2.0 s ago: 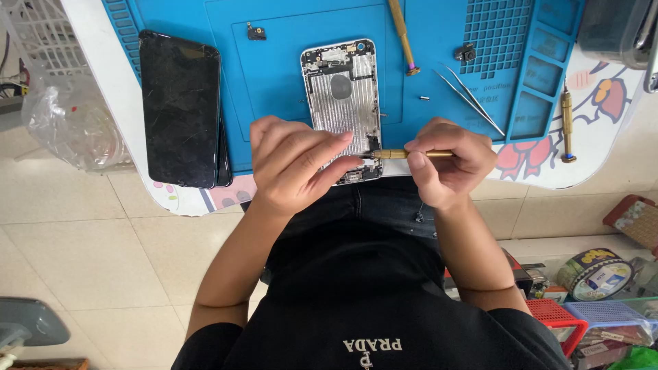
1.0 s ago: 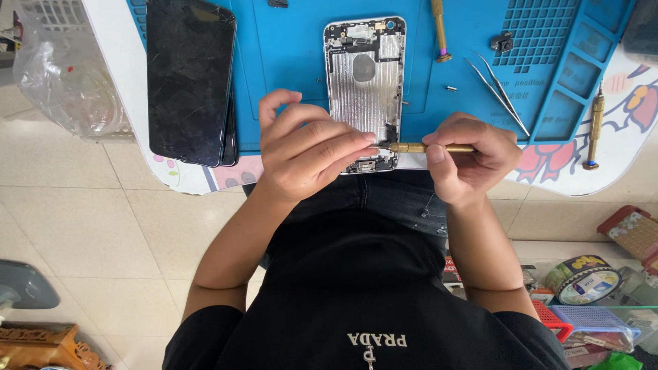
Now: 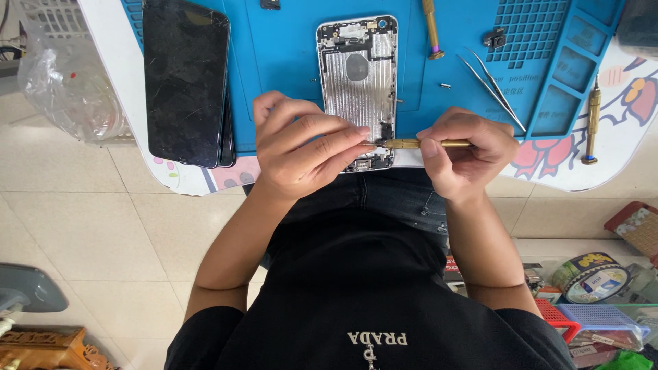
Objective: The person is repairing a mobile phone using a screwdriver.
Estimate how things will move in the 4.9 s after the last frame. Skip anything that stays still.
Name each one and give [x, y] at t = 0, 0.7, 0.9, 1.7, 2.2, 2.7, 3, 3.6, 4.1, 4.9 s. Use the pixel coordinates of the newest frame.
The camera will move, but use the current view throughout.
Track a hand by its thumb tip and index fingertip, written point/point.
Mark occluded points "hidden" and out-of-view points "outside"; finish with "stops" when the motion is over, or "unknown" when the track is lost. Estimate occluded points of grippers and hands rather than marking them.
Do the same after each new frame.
gold precision screwdriver: [428, 144] [432, 140] [462, 127] outside outside [462, 1] [461, 3] [454, 10] [447, 4] outside
left hand: [377, 153]/[365, 132] [378, 156]/[361, 133] [368, 143]/[360, 130] [386, 124]/[385, 92] [386, 119]/[385, 92] [388, 120]/[385, 94] [388, 120]/[385, 95] [363, 81]/[362, 23] [343, 77]/[362, 24] [344, 74]/[362, 28]
right hand: [426, 135]/[435, 138] [432, 132]/[440, 134] [470, 131]/[472, 122] outside [415, 5]/[418, 6] [415, 6]/[417, 9] [416, 13]/[416, 11] [416, 18]/[414, 13] [404, 21]/[408, 18] outside/[422, 9]

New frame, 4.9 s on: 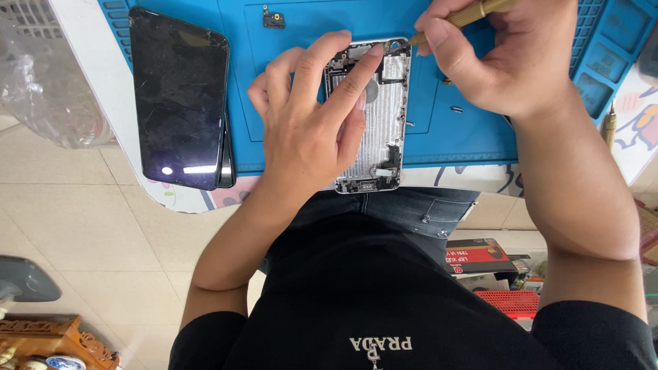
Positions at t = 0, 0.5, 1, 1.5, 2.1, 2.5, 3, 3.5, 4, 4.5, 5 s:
gold precision screwdriver: [473, 12] [469, 8] [466, 8] [463, 10] [463, 8] [498, 37] [467, 82] [465, 78] [467, 76] [468, 82] [466, 82]
left hand: [352, 100]/[375, 60] [352, 100]/[377, 57] [351, 98]/[378, 55] [357, 96]/[380, 52] [353, 98]/[381, 53] [370, 97]/[354, 63] [378, 119]/[362, 102] [378, 115]/[364, 102] [373, 110]/[362, 101] stops
right hand: [448, 28]/[436, 38] [446, 17]/[443, 22] [451, 20]/[441, 22] [447, 23]/[438, 25] [449, 22]/[440, 21] [445, 35]/[443, 38] [424, 90]/[422, 82] [425, 87]/[422, 79] [427, 86]/[426, 77] [426, 89]/[424, 81] [422, 90]/[422, 80]

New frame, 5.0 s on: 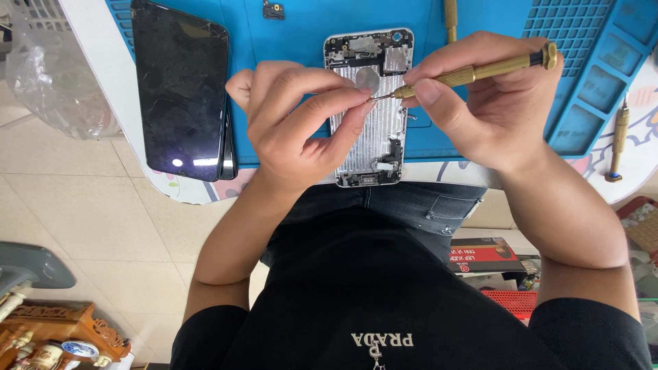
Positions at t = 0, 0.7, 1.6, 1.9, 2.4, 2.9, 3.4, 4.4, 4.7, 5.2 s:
gold precision screwdriver: [469, 74] [469, 68] [572, 18] [563, 28] [559, 38] [555, 41] [553, 37] hidden hidden [488, 54]
left hand: [375, 103]/[365, 94] [375, 103]/[364, 94] [365, 49]/[377, 34] [367, 39]/[386, 23] [362, 90]/[386, 53] [372, 100]/[385, 47] [387, 95]/[388, 35] [392, 93]/[390, 35] [389, 95]/[390, 36] [387, 99]/[390, 42]
right hand: [423, 83]/[423, 72] [425, 76]/[425, 66] [591, 35]/[586, 26] [535, 73]/[533, 67] [576, 86]/[573, 81] [608, 98]/[605, 92] [624, 102]/[620, 98] unknown

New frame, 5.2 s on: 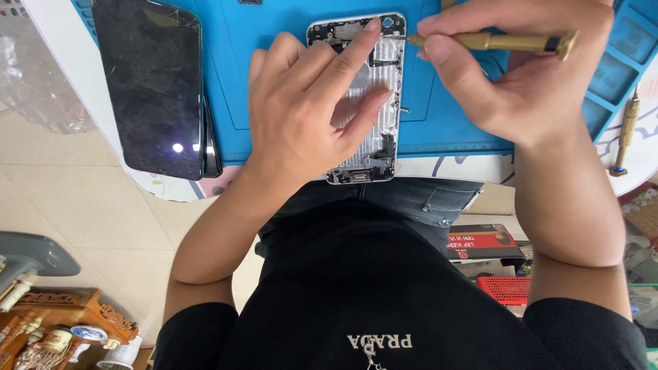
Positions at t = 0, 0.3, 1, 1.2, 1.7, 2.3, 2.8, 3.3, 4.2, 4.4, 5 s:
gold precision screwdriver: [485, 41] [485, 37] [489, 35] [491, 33] [493, 29] [494, 29] [493, 29] [492, 36] [485, 28] [481, 29] [469, 29]
left hand: [374, 91]/[374, 28] [370, 90]/[372, 30] [317, 49]/[344, 25] [334, 45]/[363, 9] [351, 39]/[367, 20] [353, 35]/[367, 18] [332, 39]/[368, 10] [324, 71]/[352, 32] [365, 66]/[360, 55] [367, 67]/[358, 57] [360, 70]/[354, 64]
right hand: [436, 32]/[440, 26] [458, 38]/[446, 33] [461, 37]/[450, 33] [458, 35]/[455, 36] [461, 33]/[453, 30] [461, 32]/[456, 34] [463, 37]/[458, 35] [459, 34]/[443, 36] [445, 33]/[438, 46] [439, 27]/[434, 35] [426, 34]/[425, 40]

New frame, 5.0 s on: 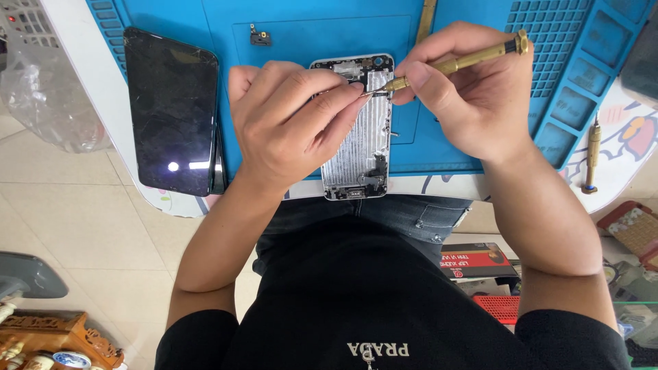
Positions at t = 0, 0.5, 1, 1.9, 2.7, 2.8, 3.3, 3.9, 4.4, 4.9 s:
gold precision screwdriver: [450, 66] [451, 66] [452, 65] [458, 62] [472, 64] [471, 64] [467, 62] [481, 54] [478, 58] [479, 65]
left hand: [361, 96]/[357, 92] [363, 98]/[356, 91] [362, 95]/[357, 90] [359, 91]/[355, 82] [332, 102]/[372, 67] stops
right hand: [416, 69]/[415, 73] [414, 70]/[414, 76] [413, 68]/[413, 69] [422, 65]/[420, 65] [420, 67]/[422, 69] [428, 69]/[424, 67] [422, 71]/[427, 68] [437, 69]/[431, 71] stops

